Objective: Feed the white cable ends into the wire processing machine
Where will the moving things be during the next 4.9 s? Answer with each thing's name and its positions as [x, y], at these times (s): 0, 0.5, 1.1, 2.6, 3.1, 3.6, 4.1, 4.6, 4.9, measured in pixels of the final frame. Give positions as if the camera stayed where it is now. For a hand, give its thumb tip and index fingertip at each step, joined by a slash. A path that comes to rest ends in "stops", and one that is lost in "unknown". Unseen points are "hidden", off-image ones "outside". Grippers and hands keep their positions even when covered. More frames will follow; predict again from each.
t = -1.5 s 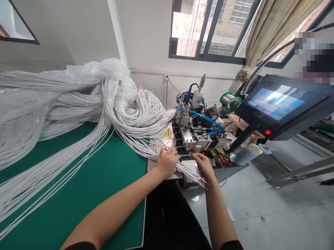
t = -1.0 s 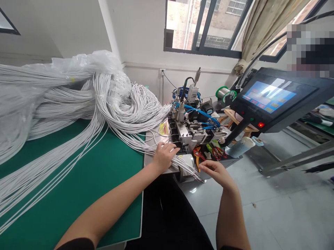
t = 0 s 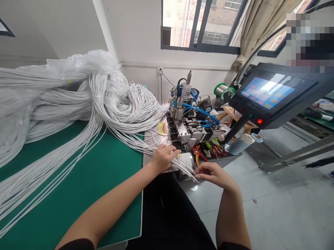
white cable: [187, 167] [190, 159] [186, 154] [183, 148] [182, 149] hidden hidden hidden hidden
white cable: hidden hidden hidden hidden hidden hidden [187, 167] [186, 154] [186, 153]
left hand: [171, 155]/[180, 151] [182, 161]/[184, 157] [178, 157]/[180, 156] [173, 153]/[178, 149] [171, 155]/[177, 150] [172, 152]/[175, 145] [173, 151]/[177, 147] [179, 155]/[179, 154] [178, 155]/[177, 156]
right hand: [196, 176]/[197, 176] [198, 158]/[199, 163] [193, 147]/[194, 152] [187, 146]/[190, 151] [188, 148]/[189, 151] [193, 151]/[194, 155] [193, 170]/[193, 174] [193, 150]/[194, 156] [192, 148]/[193, 152]

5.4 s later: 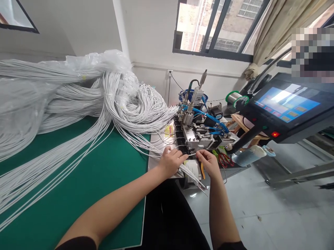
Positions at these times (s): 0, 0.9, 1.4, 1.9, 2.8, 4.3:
bundle of white cables: [185, 169] [184, 169] [183, 169] [183, 169] [184, 177] [183, 169]
white cable: hidden hidden hidden [194, 179] [194, 161] [186, 154]
left hand: [179, 158]/[187, 156] [177, 161]/[183, 155] [176, 160]/[181, 156] [177, 158]/[185, 151] [187, 164]/[186, 163] [176, 161]/[180, 157]
right hand: [197, 153]/[196, 156] [194, 153]/[197, 159] [197, 155]/[197, 161] [204, 186]/[205, 188] [202, 159]/[201, 163] [203, 159]/[202, 165]

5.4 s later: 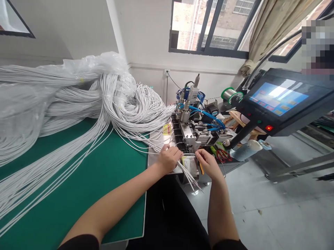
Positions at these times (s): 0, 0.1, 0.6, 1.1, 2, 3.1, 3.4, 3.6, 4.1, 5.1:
left hand: [182, 154]/[180, 156] [182, 154]/[179, 157] [179, 155]/[183, 156] [178, 154]/[179, 157] [178, 154]/[179, 156] [176, 156]/[183, 152] [176, 156]/[182, 153] [175, 156]/[179, 153] [178, 153]/[183, 151] [183, 156]/[183, 157]
right hand: [196, 152]/[197, 158] [196, 151]/[197, 156] [192, 147]/[191, 151] [193, 147]/[190, 148] [194, 149]/[191, 149] [192, 149]/[194, 154] [191, 150]/[193, 154] [192, 150]/[194, 155] [195, 165]/[192, 161] [199, 153]/[195, 151]

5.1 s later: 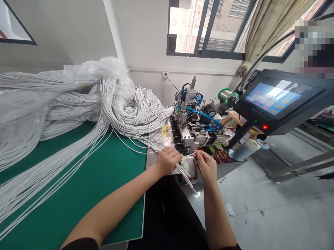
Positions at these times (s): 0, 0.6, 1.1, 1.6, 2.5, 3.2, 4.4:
white cable: [189, 156] [187, 152] [185, 152] [183, 152] hidden hidden hidden
left hand: [182, 157]/[181, 157] [177, 157]/[182, 153] [176, 157]/[180, 153] [175, 157]/[178, 155] [181, 156]/[185, 152] [178, 155]/[181, 156] [173, 156]/[182, 152]
right hand: [197, 153]/[194, 151] [192, 151]/[192, 153] [190, 151]/[192, 155] [194, 153]/[195, 160] [191, 160]/[188, 157] [197, 152]/[194, 152] [193, 151]/[191, 151]

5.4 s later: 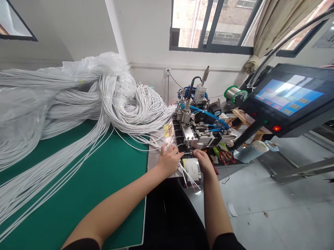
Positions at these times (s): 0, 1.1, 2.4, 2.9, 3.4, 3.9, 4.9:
white cable: hidden [189, 164] [193, 158] [192, 156] [193, 155] [189, 153] [188, 153]
right hand: [193, 152]/[195, 156] [196, 167]/[193, 160] [202, 156]/[199, 156] [200, 155]/[196, 153] [197, 155]/[196, 155] [194, 151]/[194, 155] [195, 153]/[197, 159]

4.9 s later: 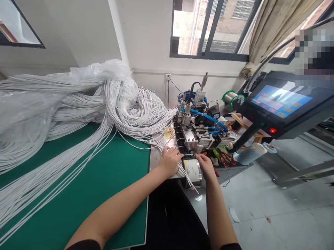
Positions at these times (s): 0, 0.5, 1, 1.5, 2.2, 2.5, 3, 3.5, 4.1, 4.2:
white cable: hidden hidden hidden [187, 173] [192, 156] [192, 158] [191, 158] [190, 154] stops
left hand: [176, 161]/[183, 156] [177, 159]/[181, 154] [182, 155]/[184, 154] [183, 157]/[186, 155] [183, 157]/[185, 155] [183, 158]/[183, 160] [183, 159]/[183, 160] [177, 161]/[186, 155] [178, 161]/[190, 154] [178, 161]/[189, 154]
right hand: [196, 154]/[197, 160] [199, 155]/[201, 162] [194, 169]/[191, 168] [189, 174]/[185, 173] [202, 156]/[200, 155] [201, 155]/[198, 153] [200, 155]/[196, 154] [195, 153]/[195, 157] stops

